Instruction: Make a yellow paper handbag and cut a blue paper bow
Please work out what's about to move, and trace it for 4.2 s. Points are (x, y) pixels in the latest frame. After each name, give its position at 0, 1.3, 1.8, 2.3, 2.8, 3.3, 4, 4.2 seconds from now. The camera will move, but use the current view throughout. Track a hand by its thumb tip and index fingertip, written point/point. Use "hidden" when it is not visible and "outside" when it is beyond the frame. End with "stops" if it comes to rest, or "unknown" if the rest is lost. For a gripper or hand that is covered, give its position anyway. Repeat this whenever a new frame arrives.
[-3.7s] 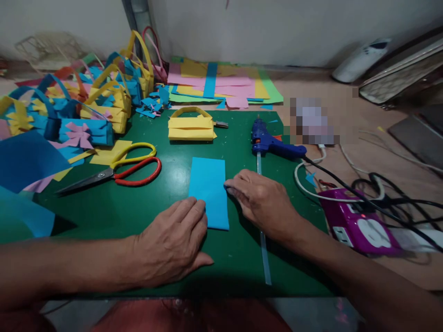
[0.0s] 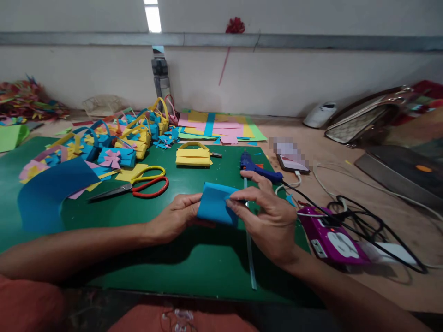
small blue paper sheet: (219, 204) (217, 210) (214, 214) (216, 200) (213, 206) stops
left hand: (212, 203)/(224, 202) (214, 207)/(218, 207) (209, 205)/(209, 209) (201, 201)/(206, 204) (206, 231)/(209, 219) (209, 258)/(213, 221) stops
right hand: (230, 196)/(231, 201) (226, 199)/(231, 206) (223, 201)/(227, 204) (226, 210)/(220, 211) (218, 225)/(217, 227) (221, 234)/(213, 224) (224, 218)/(217, 208) (225, 214)/(217, 204)

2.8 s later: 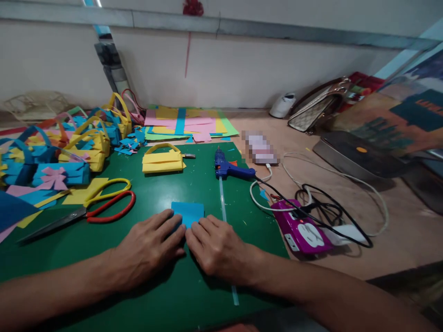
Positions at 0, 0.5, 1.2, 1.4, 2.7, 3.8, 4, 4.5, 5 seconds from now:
small blue paper sheet: (188, 216) (188, 218) (187, 218) (187, 218) (189, 216) (190, 217) (190, 217) (189, 219) (176, 224)
left hand: (180, 247)/(185, 231) (187, 276)/(189, 231) (185, 273)/(187, 229) (186, 273)/(188, 229) (184, 234)/(183, 219) (182, 228)/(185, 219) (183, 229)/(186, 218) (182, 230)/(188, 217) (183, 215)/(190, 212)
right hand: (193, 238)/(193, 238) (197, 248)/(188, 236) (200, 227)/(192, 215) (200, 222)/(192, 211) (213, 213)/(213, 218) (211, 205)/(206, 208) (209, 201)/(205, 205) (196, 210)/(199, 206) (189, 212)/(190, 213)

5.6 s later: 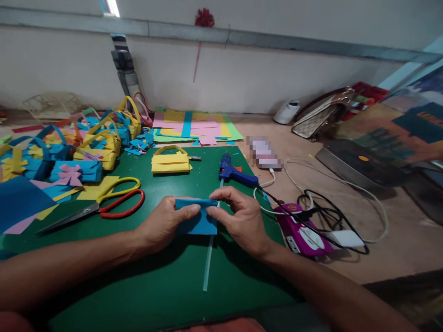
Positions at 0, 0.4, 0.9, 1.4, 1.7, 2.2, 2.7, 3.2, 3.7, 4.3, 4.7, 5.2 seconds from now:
small blue paper sheet: (197, 217) (195, 215) (193, 215) (193, 214) (195, 217) (195, 219) (195, 221) (195, 222) (195, 206) (186, 218) (184, 216) (183, 216)
left hand: (204, 206)/(203, 211) (202, 206)/(202, 208) (201, 207)/(198, 210) (200, 209)/(200, 211) (202, 211)/(201, 213) (201, 206)/(200, 216) (200, 206)/(198, 213) (198, 206)/(195, 215) (187, 205)/(188, 210) (185, 252)/(179, 238) (185, 260)/(180, 237) (185, 255)/(180, 236)
right hand: (209, 205)/(210, 200) (210, 204)/(211, 196) (206, 207)/(209, 199) (206, 207)/(208, 207) (208, 204)/(209, 209) (207, 204)/(210, 207) (206, 205)/(212, 197) (199, 210)/(203, 217) (206, 203)/(203, 210) (203, 217)/(199, 212) (179, 266)/(178, 228) (176, 248)/(174, 216)

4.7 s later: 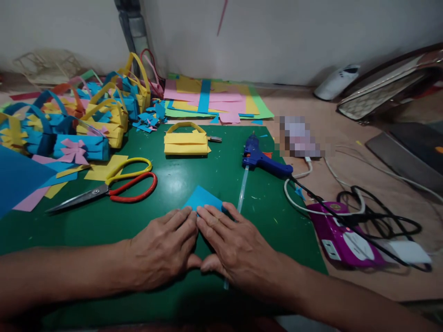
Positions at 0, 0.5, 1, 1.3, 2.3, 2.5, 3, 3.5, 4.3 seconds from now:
small blue paper sheet: (201, 207) (200, 208) (202, 210) (202, 209) (204, 210) (205, 211) (205, 209) (226, 197) (207, 195)
left hand: (205, 258)/(197, 230) (204, 252)/(197, 228) (206, 254)/(201, 226) (204, 257)/(198, 230) (204, 264)/(202, 220) (198, 246)/(198, 220) (202, 235)/(202, 219) (201, 184)/(189, 198) (208, 194)/(209, 194)
right hand: (197, 263)/(195, 220) (193, 242)/(190, 206) (210, 249)/(214, 216) (204, 236)/(203, 206) (208, 263)/(205, 230) (218, 256)/(210, 231) (217, 244)/(212, 229) (256, 219)/(236, 183) (246, 188)/(233, 173)

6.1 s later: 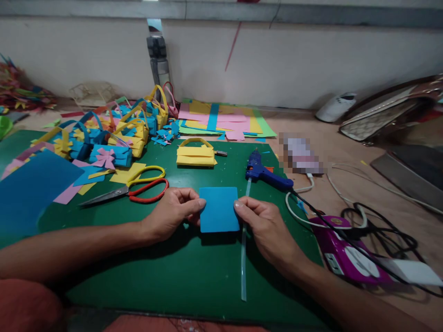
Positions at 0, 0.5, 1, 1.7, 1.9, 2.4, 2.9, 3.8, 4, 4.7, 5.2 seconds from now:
left hand: (208, 200)/(198, 209) (208, 198)/(198, 210) (210, 205)/(212, 198) (192, 213)/(206, 211) (191, 221)/(206, 210) (192, 224)/(202, 213) (196, 247)/(193, 230) (194, 249)/(197, 229) (194, 246)/(196, 229) stops
right hand: (232, 200)/(238, 218) (232, 200)/(240, 217) (237, 212)/(230, 215) (215, 224)/(217, 227) (217, 224)/(217, 228) (214, 224)/(213, 224) (214, 225)/(213, 225) (208, 228)/(207, 220) stops

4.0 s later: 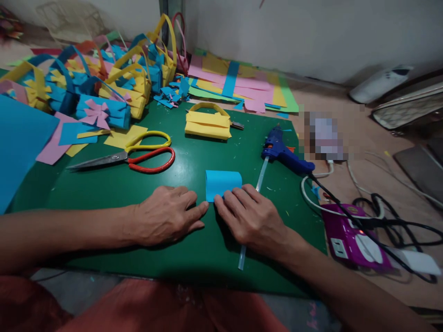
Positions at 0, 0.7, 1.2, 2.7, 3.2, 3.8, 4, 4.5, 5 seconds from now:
left hand: (202, 222)/(205, 205) (202, 218)/(202, 206) (203, 219)/(203, 206) (213, 232)/(210, 210) (214, 230)/(215, 206) (215, 230)/(219, 207) (215, 228)/(221, 210) (225, 251)/(227, 203) (235, 256)/(224, 205)
right hand: (219, 205)/(217, 198) (219, 205)/(216, 197) (220, 207)/(215, 198) (249, 204)/(245, 207) (247, 202)/(243, 203) (245, 206)/(243, 207) (244, 207)/(244, 210) (244, 211)/(244, 214) (239, 210)/(222, 196)

